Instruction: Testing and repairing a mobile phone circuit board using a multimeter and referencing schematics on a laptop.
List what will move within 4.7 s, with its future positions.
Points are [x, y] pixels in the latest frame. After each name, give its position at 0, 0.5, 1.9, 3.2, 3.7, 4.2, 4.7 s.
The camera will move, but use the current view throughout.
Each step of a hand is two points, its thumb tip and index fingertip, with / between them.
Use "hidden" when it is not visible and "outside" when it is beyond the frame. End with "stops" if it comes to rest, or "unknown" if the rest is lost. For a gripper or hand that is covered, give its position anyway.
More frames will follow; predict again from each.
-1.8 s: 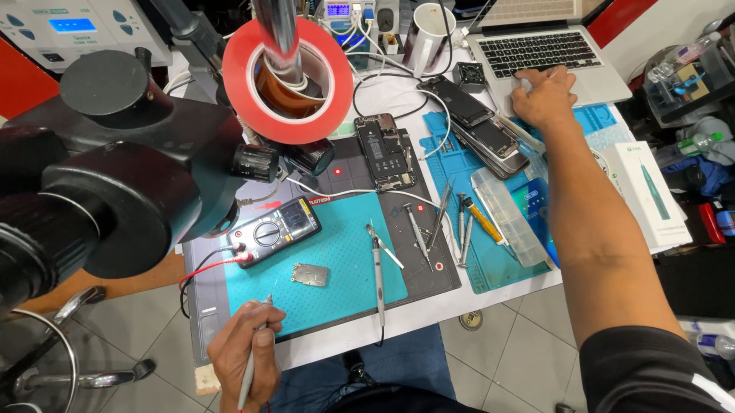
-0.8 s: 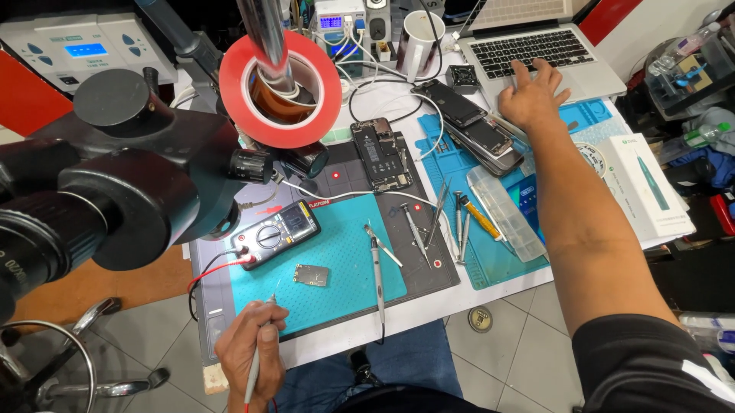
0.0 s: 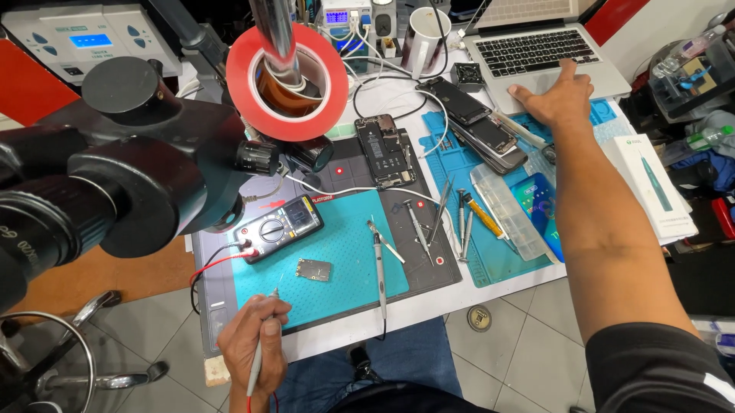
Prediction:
grey multimeter probe with red lead: [258, 356] [261, 354] [273, 356] [280, 338] stops
left hand: [271, 320]/[289, 311] [275, 319]/[292, 310] [290, 319]/[301, 322] [297, 309]/[300, 313] [304, 307]/[304, 310] stops
right hand: [512, 87]/[562, 61] [455, 150]/[468, 118] [355, 275]/[365, 260] stops

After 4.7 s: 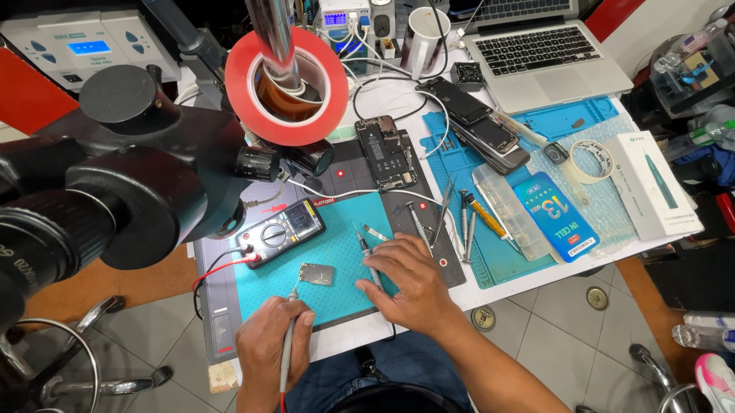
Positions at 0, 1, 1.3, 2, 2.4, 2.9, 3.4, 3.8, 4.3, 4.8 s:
left hand: [308, 310]/[307, 315] [309, 313]/[308, 317] [314, 313]/[308, 318] [321, 313]/[308, 316] stops

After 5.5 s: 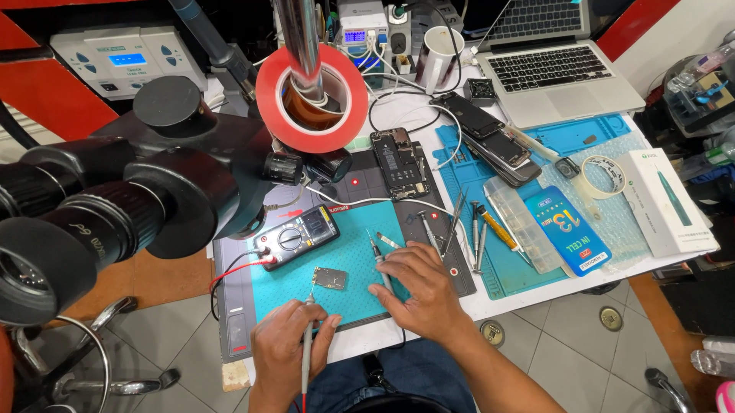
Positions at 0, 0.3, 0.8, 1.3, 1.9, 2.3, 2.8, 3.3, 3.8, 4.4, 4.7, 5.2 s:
grey multimeter probe with red lead: [307, 344] [307, 344] [308, 343] [308, 343] [308, 342] [308, 343] [308, 343] [277, 366] [273, 365] [280, 358] [286, 352] [291, 349]
left hand: [339, 315]/[323, 320] [339, 315]/[323, 320] [339, 315]/[323, 320] [339, 314]/[324, 319] [340, 313]/[325, 319] [340, 314]/[324, 319] [339, 314]/[324, 319] [282, 360]/[293, 364] [276, 347]/[289, 359] [294, 328]/[301, 338] [305, 324]/[309, 331] [314, 319]/[312, 328]

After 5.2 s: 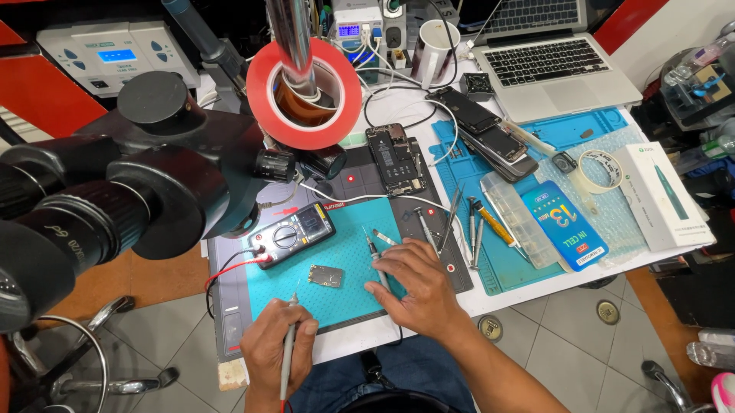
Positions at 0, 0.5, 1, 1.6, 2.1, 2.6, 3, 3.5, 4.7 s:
grey multimeter probe with red lead: [287, 349] [289, 347] [290, 347] [292, 346] [293, 346] [293, 346] [254, 380] [254, 378] [258, 371]
left hand: [310, 318]/[308, 327] [314, 318]/[309, 324] [316, 317]/[309, 323] [320, 316]/[308, 319] [320, 315]/[309, 318] [322, 315]/[309, 318] [255, 354]/[278, 356] [257, 352]/[280, 352] [266, 342]/[286, 346]

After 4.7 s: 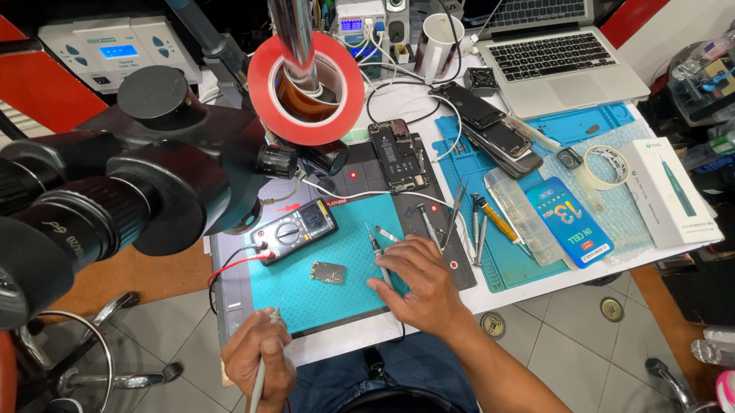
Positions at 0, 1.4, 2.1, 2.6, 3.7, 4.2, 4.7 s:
grey multimeter probe with red lead: [262, 367] [281, 352] [283, 351] [310, 300] [291, 335] [308, 355] [300, 341]
grey multimeter probe with black lead: [382, 267] [378, 267] [386, 268] [395, 272] [389, 326] [386, 340] [405, 328]
left hand: [270, 338]/[289, 343] [297, 321]/[309, 317] [301, 321]/[309, 319] [350, 289]/[305, 266] [302, 308]/[308, 289] [331, 336]/[330, 313] [311, 302]/[313, 294]
right hand: [367, 282]/[375, 263] [341, 289]/[351, 264] [377, 259]/[385, 241] [384, 259]/[369, 249] [346, 294]/[357, 293] [341, 302]/[334, 305] [372, 288]/[350, 271]

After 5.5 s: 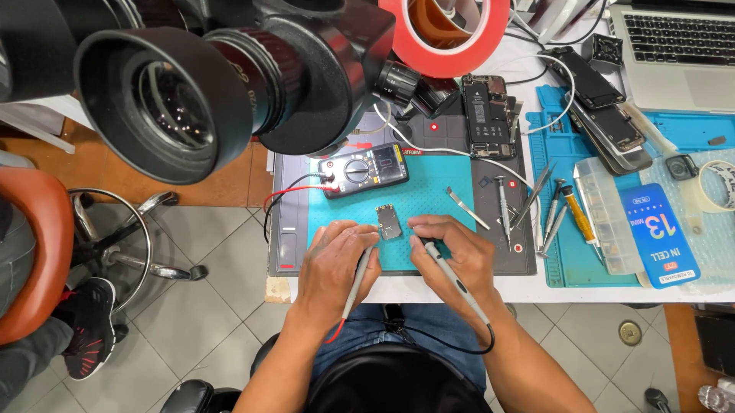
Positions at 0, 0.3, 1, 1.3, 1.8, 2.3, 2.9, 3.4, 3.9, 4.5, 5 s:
grey multimeter probe with black lead: [454, 279] [450, 271] [432, 263] [429, 258] [429, 258] [429, 257] [429, 258] [428, 258] [459, 261] [448, 263] [446, 260]
right hand: [413, 235]/[417, 234] [406, 227]/[409, 229] [386, 228]/[390, 228] [383, 226]/[385, 227] [383, 226]/[386, 227] [383, 227]/[386, 229] [383, 227]/[385, 227] [384, 227]/[385, 229] [408, 223]/[413, 226] [402, 228]/[405, 231] [399, 227]/[404, 228]

